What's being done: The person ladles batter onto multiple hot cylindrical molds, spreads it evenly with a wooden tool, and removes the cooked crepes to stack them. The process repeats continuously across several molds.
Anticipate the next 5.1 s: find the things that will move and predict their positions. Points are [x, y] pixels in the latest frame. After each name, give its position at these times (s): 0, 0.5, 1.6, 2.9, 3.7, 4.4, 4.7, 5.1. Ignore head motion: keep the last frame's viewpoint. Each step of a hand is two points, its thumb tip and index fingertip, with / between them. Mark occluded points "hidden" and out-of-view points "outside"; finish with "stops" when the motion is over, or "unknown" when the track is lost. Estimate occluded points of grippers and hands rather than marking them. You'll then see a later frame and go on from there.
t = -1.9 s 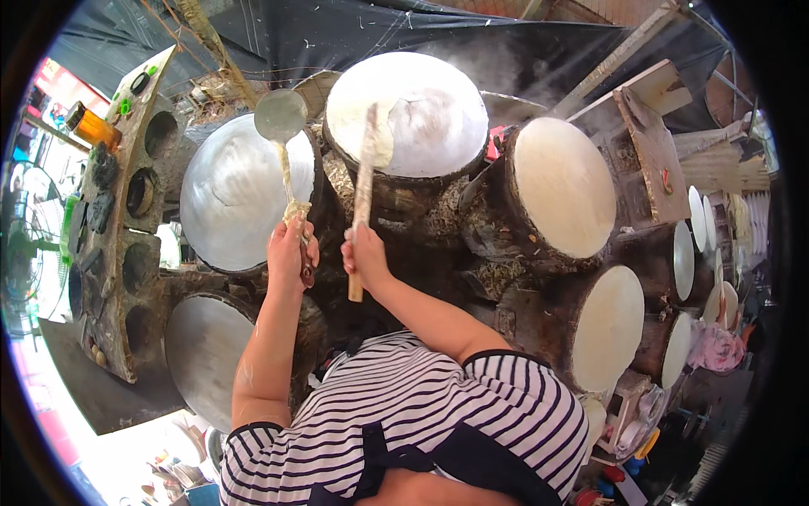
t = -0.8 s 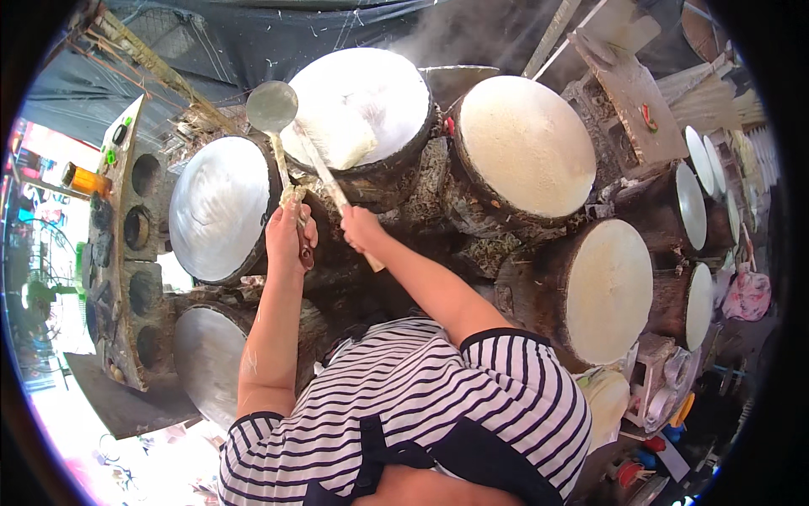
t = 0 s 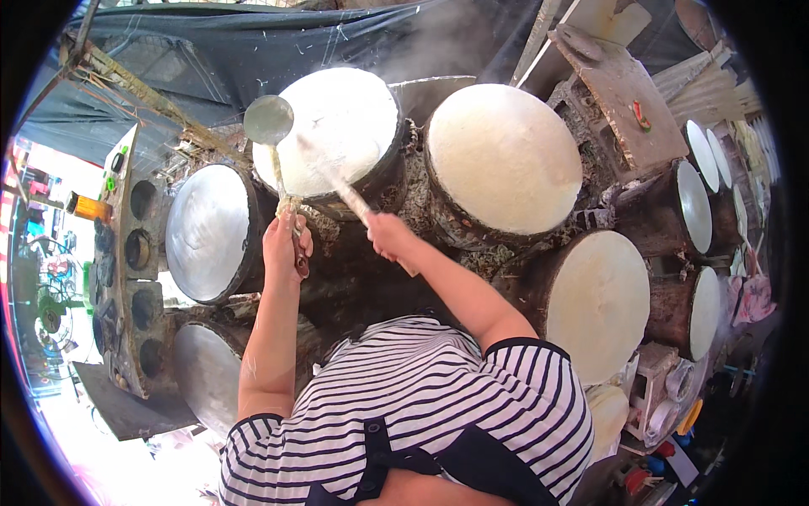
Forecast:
metal ladle: [278, 173] [273, 169] [268, 166] [268, 163] [288, 147] [218, 152] [225, 170] [230, 191]
long flat spreader with wooden handle: [355, 202] [373, 178] [389, 139] [386, 135] [354, 183] [374, 151] stops
left hand: [289, 207]/[297, 216] [281, 201]/[292, 206] [271, 196]/[278, 204] [275, 192]/[284, 197] [295, 183]/[287, 176] [210, 176]/[210, 184] [216, 196]/[222, 205] [225, 215]/[232, 224]
right hand: [366, 218]/[373, 238] [395, 204]/[404, 212] [392, 168]/[395, 143] [393, 170]/[394, 147] [354, 213]/[359, 193] [390, 174]/[381, 155] [394, 172]/[390, 158] [385, 163]/[384, 147]

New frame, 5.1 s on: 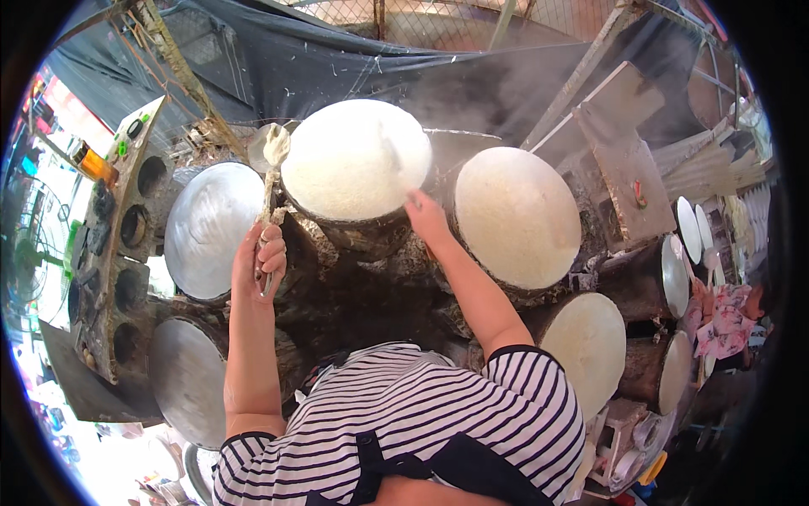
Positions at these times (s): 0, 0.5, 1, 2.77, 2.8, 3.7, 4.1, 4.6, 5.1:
metal ladle: [268, 196] [189, 334] outside outside outside [218, 201] [201, 209] [173, 227] [165, 250]
long flat spreader with wooden handle: [404, 187] [288, 237] [240, 468] [172, 405] [172, 391] [273, 208] [260, 208] [243, 208] [237, 200]
left hand: [257, 220]/[264, 231] [208, 365]/[216, 366] outside outside outside [233, 229]/[225, 228] [218, 241]/[205, 235] [202, 253]/[196, 253] [197, 264]/[201, 270]
right hand: [410, 202]/[410, 187] [318, 266]/[318, 256] [247, 454]/[239, 451] [200, 396]/[200, 394] [210, 390]/[211, 387] [290, 232]/[292, 233] [278, 231]/[274, 220] [258, 226]/[255, 219] [255, 215]/[253, 210]

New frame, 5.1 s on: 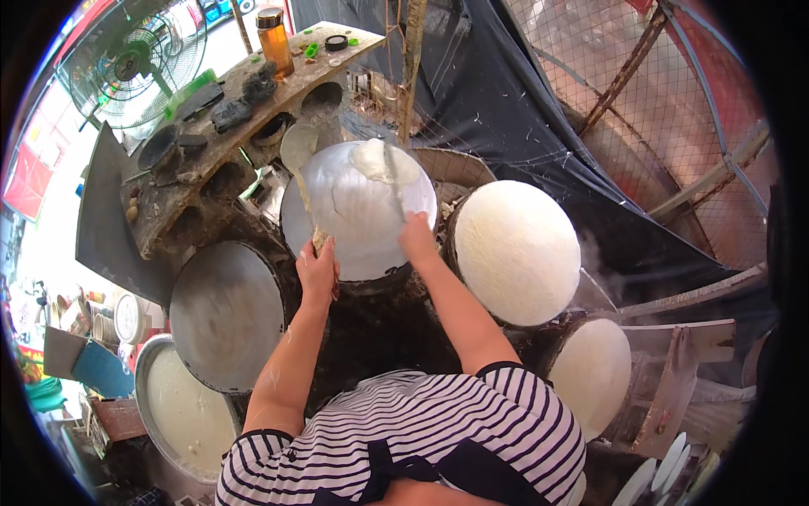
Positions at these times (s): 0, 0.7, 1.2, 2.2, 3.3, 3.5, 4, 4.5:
metal ladle: [306, 197] [284, 214] [282, 220] [268, 235] [244, 269] [242, 267] [236, 280] [251, 279]
long flat spreader with wooden handle: [399, 200] [391, 184] [378, 180] [358, 222] [370, 226] [374, 244] [328, 296] [327, 301]
left hand: [331, 239]/[331, 246] [311, 253]/[313, 259] [311, 257]/[312, 263] [298, 266]/[301, 270] [276, 301]/[281, 306] [270, 302]/[274, 309] [256, 322]/[259, 327] [268, 321]/[269, 328]
right hand: [406, 228]/[406, 220] [396, 210]/[397, 204] [393, 202]/[390, 197] [401, 231]/[390, 227] [420, 216]/[414, 210] [413, 271]/[423, 268] [328, 314]/[320, 323] [329, 312]/[321, 322]

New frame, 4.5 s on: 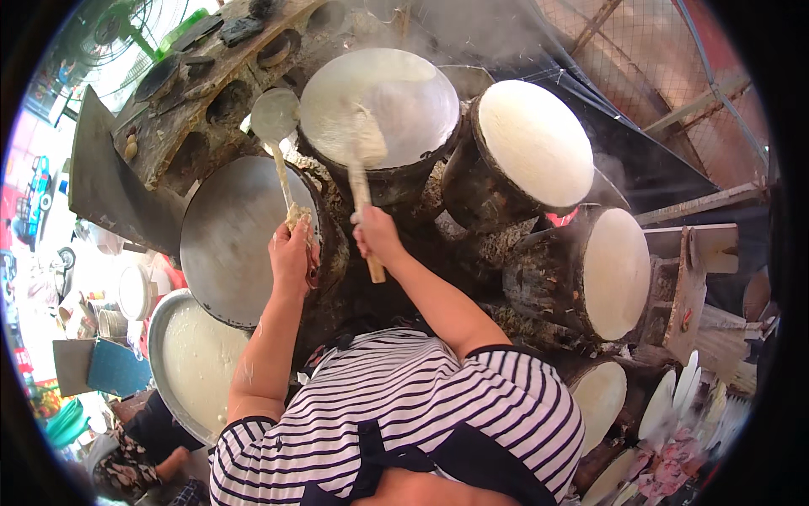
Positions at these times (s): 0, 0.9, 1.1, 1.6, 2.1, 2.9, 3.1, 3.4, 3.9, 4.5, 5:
metal ladle: [282, 173] [332, 159] [343, 152] [353, 139] [354, 138] [316, 138] [308, 142] [331, 145] [345, 133] [347, 138] [331, 150]
long flat spreader with wooden handle: [362, 196] [411, 185] [399, 188] [431, 162] [437, 141] [446, 92] [438, 85] [437, 89] [437, 117] [436, 132] [415, 112]
left hand: [304, 219]/[306, 228] [352, 203]/[354, 212] [363, 194]/[364, 204] [373, 182]/[374, 191] [376, 181]/[377, 189] [334, 179]/[340, 186] [326, 186]/[331, 191] [345, 183]/[348, 193] [358, 174]/[363, 183] [360, 174]/[363, 183] [349, 182]/[354, 189]
right hand: [365, 207]/[356, 222] [420, 198]/[412, 221] [406, 203]/[411, 218] [446, 190]/[448, 195] [451, 163]/[455, 174] [459, 123]/[458, 101] [450, 121]/[449, 97] [448, 112]/[449, 94] [448, 144]/[446, 122] [442, 167]/[441, 138] [438, 136]/[428, 116]

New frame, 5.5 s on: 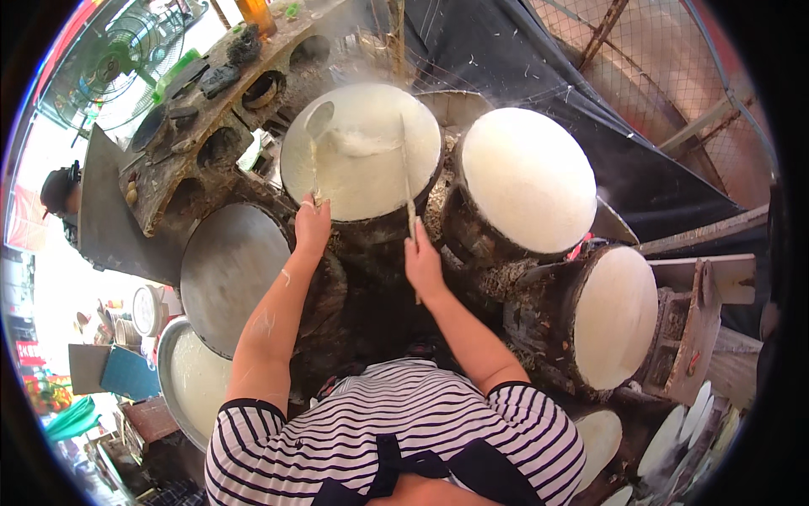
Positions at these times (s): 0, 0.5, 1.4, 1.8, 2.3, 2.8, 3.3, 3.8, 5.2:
metal ladle: [315, 162] [306, 197] [163, 360] [213, 397] [233, 439] [251, 453] [254, 466] [223, 442] [227, 400]
long flat spreader with wooden handle: [411, 209] [357, 212] [314, 229] [205, 424] [252, 435] [266, 451] [267, 464] [248, 445] [241, 391]
round thin cooked crepe: [597, 445] [597, 445] [597, 445] [597, 445] [568, 466] [595, 503] outside outside hidden
left hand: [324, 201]/[316, 196] [290, 204]/[289, 212] [168, 387]/[176, 367] [219, 415]/[220, 400] [257, 447]/[250, 432] [264, 463]/[260, 452] [259, 473]/[257, 464] [228, 448]/[234, 437] [237, 407]/[240, 408]
right hand: [409, 240]/[419, 219] [361, 235]/[367, 217] [332, 261]/[329, 242] [249, 423]/[257, 413] [512, 483]/[534, 476] outside outside outside [256, 392]/[262, 388]

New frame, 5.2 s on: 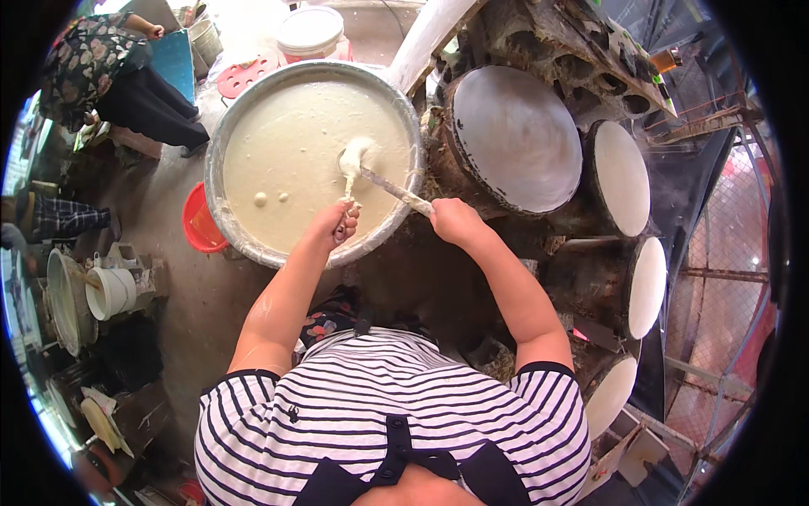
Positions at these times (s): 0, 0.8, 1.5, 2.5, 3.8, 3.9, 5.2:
metal ladle: [349, 185] [342, 157] [575, 137] [525, 106] [454, 108] [452, 109] [428, 165]
long flat spreader with wooden handle: [407, 197] [522, 110] [567, 198] [566, 174] [531, 147] [540, 147] [534, 127]
left hand: [351, 202]/[353, 206] [324, 186]/[336, 194] [569, 158]/[562, 166] [513, 146]/[505, 127] [462, 151]/[465, 159] [461, 153]/[463, 160] [445, 204]/[447, 203]
right hand: [436, 216]/[439, 218] [553, 137]/[551, 125] [557, 227]/[553, 225] [553, 205]/[556, 195] [525, 172]/[526, 160] [534, 170]/[535, 158] [541, 141]/[534, 130]

